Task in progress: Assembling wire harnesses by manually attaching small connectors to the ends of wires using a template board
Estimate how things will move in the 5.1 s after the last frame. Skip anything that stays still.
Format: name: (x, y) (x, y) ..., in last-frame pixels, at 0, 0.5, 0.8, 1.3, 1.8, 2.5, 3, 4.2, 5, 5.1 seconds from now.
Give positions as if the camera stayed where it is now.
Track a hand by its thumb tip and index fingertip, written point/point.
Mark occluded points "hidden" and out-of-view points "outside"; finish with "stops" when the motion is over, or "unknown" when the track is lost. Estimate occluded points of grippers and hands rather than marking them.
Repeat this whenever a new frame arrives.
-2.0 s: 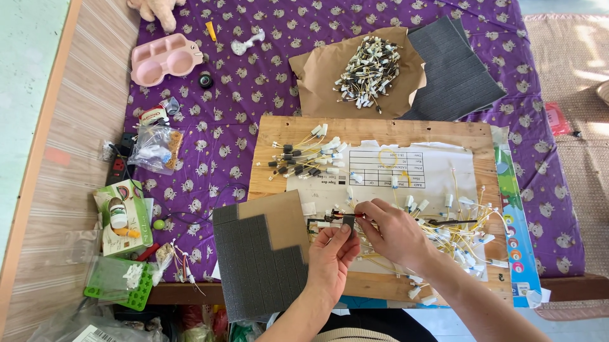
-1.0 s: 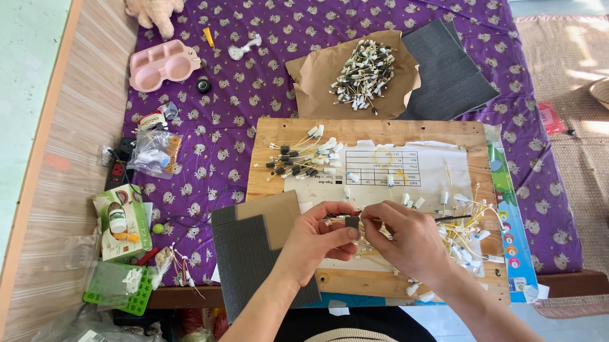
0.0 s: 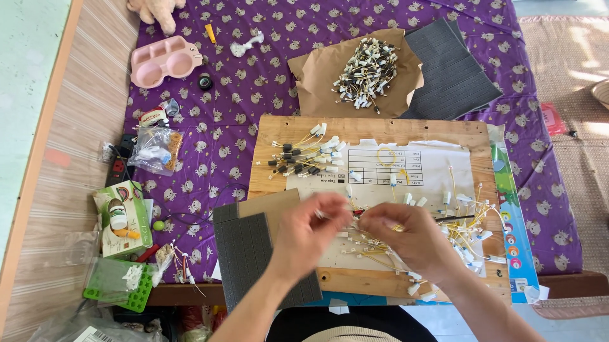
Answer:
yellow wire with white connectors: (350, 219) (293, 164) hidden hidden hidden hidden hidden hidden hidden hidden
yellow wire with white connectors: hidden hidden (403, 249) (339, 214) (352, 213) (354, 215) (350, 212) (349, 223) (308, 152) (303, 148)
small dark foam strip: (313, 190) (287, 167) hidden hidden hidden hidden hidden hidden hidden hidden
small dark foam strip: hidden hidden hidden hidden (345, 225) (344, 219) (343, 214) (343, 224) (307, 155) (295, 150)
left hand: (350, 218)/(350, 206) (275, 184)/(278, 167) (254, 237)/(264, 211) (259, 239)/(246, 230) (346, 237)/(340, 237) (348, 215)/(343, 227) (315, 206)/(353, 225) (331, 221)/(336, 194) (304, 155)/(305, 145) (304, 159)/(298, 142)
right hand: (362, 221)/(359, 229) (399, 258)/(402, 257) (394, 250)/(394, 249) (341, 215)/(337, 212) (356, 216)/(351, 211) (360, 218)/(351, 209) (358, 206)/(354, 207) (360, 231)/(358, 233) (428, 226)/(419, 224) (424, 230)/(416, 232)

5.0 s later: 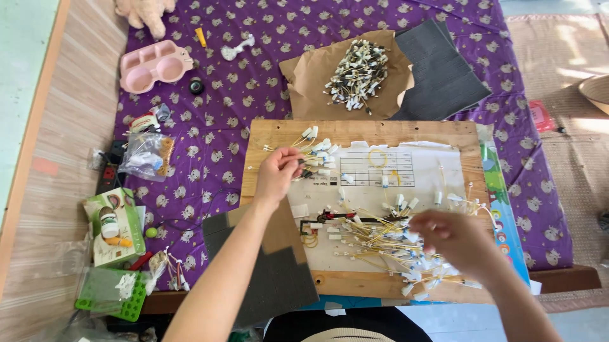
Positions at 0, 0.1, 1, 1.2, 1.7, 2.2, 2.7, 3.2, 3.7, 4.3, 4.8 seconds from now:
dark foam sheet on brown backing: (266, 262) (266, 262) (253, 262) (271, 263) (282, 259) (287, 259) (277, 259) stops
yellow wire with white connectors: hidden hidden (366, 209) (369, 200) (330, 216) (342, 217) (343, 218) (345, 218) (349, 220) (347, 230) (345, 233)
small dark foam strip: (299, 161) (287, 156) hidden hidden hidden hidden hidden hidden hidden hidden hidden
small dark foam strip: hidden hidden hidden hidden hidden (235, 238) (334, 229) (339, 223) (341, 223) (343, 230) (340, 233)
left hand: (296, 161)/(297, 151) (296, 165)/(291, 148) (225, 241)/(226, 227) (233, 235)/(226, 220) (241, 242)/(247, 219) (244, 243)/(227, 235) (337, 240)/(331, 239) (341, 228)/(337, 235) (329, 226)/(355, 237) (354, 236)/(340, 202) (338, 244)/(332, 202)
right hand: (421, 231)/(412, 228) (417, 234)/(410, 235) (372, 217)/(370, 216) (374, 205)/(372, 202) (335, 217)/(330, 218) (348, 220)/(343, 216) (351, 220)/(344, 214) (353, 220)/(345, 215) (350, 217)/(347, 215) (360, 233)/(357, 232) (355, 235)/(358, 246)

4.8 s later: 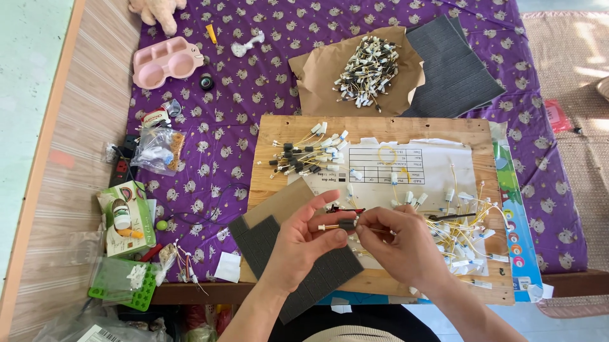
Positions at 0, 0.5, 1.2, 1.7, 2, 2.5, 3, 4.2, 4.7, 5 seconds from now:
dark foam sheet on brown backing: (282, 246) (282, 246) (292, 250) (294, 250) (290, 251) (282, 247) stops
yellow wire with white connectors: (352, 225) (301, 149) hidden hidden hidden hidden hidden hidden hidden hidden
yellow wire with white connectors: hidden hidden (403, 232) (386, 227) (380, 223) (388, 214) (366, 216) (360, 209) (351, 209) (351, 211)
small dark foam strip: (346, 224) (296, 151) hidden hidden hidden hidden hidden hidden hidden hidden
small dark foam strip: hidden hidden hidden (237, 233) (233, 231) (263, 220) (280, 201) (287, 208) (345, 220) (344, 216)
left hand: (345, 235)/(339, 194) (295, 158)/(296, 152) (238, 240)/(245, 214) (241, 240)/(230, 234) (245, 233)/(228, 229) (271, 227)/(263, 215) (295, 223)/(280, 211) (296, 227)/(287, 217) (349, 228)/(342, 232) (349, 222)/(342, 228)
right hand: (361, 227)/(365, 238) (430, 235)/(419, 236) (405, 234)/(402, 232) (389, 228)/(384, 225) (401, 235)/(370, 207) (402, 223)/(392, 212) (367, 212)/(367, 212) (368, 220)/(369, 226) (356, 214)/(348, 206) (359, 212)/(349, 206)

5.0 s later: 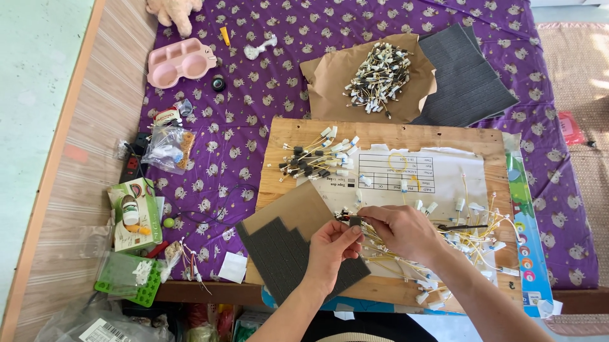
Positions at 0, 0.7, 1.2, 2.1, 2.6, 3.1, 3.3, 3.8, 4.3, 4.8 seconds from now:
dark foam sheet on brown backing: (295, 251) (295, 251) (295, 251) (295, 251) (295, 251) (295, 251) (295, 251) (314, 243) (301, 250) (298, 251)
yellow wire with white connectors: (362, 218) (366, 217) (368, 213) (365, 235) (368, 243) (319, 154) (317, 149) hidden hidden hidden
yellow wire with white connectors: hidden hidden hidden hidden hidden (525, 224) (528, 236) (552, 226) (559, 225) (345, 214)
small dark foam strip: (355, 222) (359, 218) (356, 214) (360, 235) (362, 244) (314, 157) (312, 151) hidden hidden hidden
left hand: (360, 229)/(353, 234) (361, 215)/(357, 230) (335, 213)/(367, 225) (330, 209)/(355, 210) (356, 241)/(361, 231) (323, 160)/(323, 156) (313, 154)/(310, 149) (250, 237)/(250, 217) (248, 245)/(246, 220) (240, 243)/(244, 222)
right hand: (370, 219)/(360, 212) (372, 219)/(362, 216) (373, 215)/(368, 216) (379, 244)/(376, 241) (373, 248)/(378, 262) (521, 242)/(517, 236) (538, 239)/(532, 232) (560, 208)/(557, 212) (583, 181)/(561, 173) (349, 215)/(343, 213)

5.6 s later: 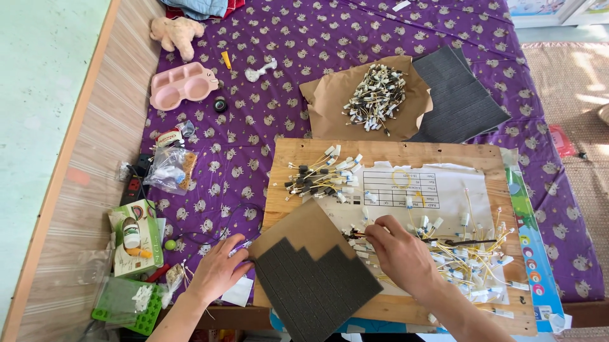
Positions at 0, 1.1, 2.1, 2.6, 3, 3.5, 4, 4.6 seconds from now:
yellow wire with white connectors: (365, 235) (378, 236) (378, 237) (391, 253) (397, 256) (395, 267) (394, 282) (330, 169)
small dark foam strip: (247, 256) (372, 241) (372, 243) (380, 240) (388, 256) (387, 260) (350, 210) (321, 172)
left hand: (250, 264)/(243, 257) (376, 248)/(371, 252) (373, 244)/(375, 264) (349, 228)/(388, 241) (401, 264)/(388, 234) (390, 272)/(378, 227) (406, 287)/(411, 268) (324, 181)/(315, 169)
right hand: (368, 238)/(368, 234) (382, 238)/(378, 236) (383, 238)/(381, 235) (399, 255)/(397, 257) (407, 261)/(404, 262) (399, 270)/(399, 276) (389, 282)/(390, 292) (494, 264)/(491, 259)

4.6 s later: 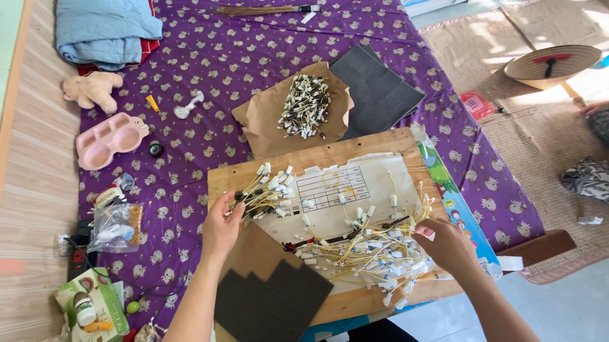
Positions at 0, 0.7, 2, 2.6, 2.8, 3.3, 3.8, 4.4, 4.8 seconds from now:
dark foam sheet on brown backing: (268, 287) (256, 296) (224, 290) stops
yellow wire with white connectors: (419, 229) (449, 214) (302, 241) (300, 241) (301, 241) (297, 253) (304, 255) (302, 263) (301, 270)
small dark foam strip: hidden hidden (296, 249) (296, 253) (297, 248) (290, 247) (299, 257) (297, 263) (265, 228)
left hand: (243, 204)/(234, 194) (254, 293)/(255, 271) (298, 254)/(301, 256) (294, 243)/(299, 256) (290, 244)/(298, 261) (255, 244)/(297, 246) (307, 260)/(297, 234) (294, 278)/(276, 225) (302, 272)/(285, 235)
right hand: (417, 235)/(415, 231) (446, 209)/(446, 208) (307, 242)/(302, 239) (307, 242)/(301, 240) (308, 243)/(302, 241) (308, 252)/(304, 254) (317, 259)/(315, 263) (310, 260)/(321, 271) (308, 267)/(317, 274)

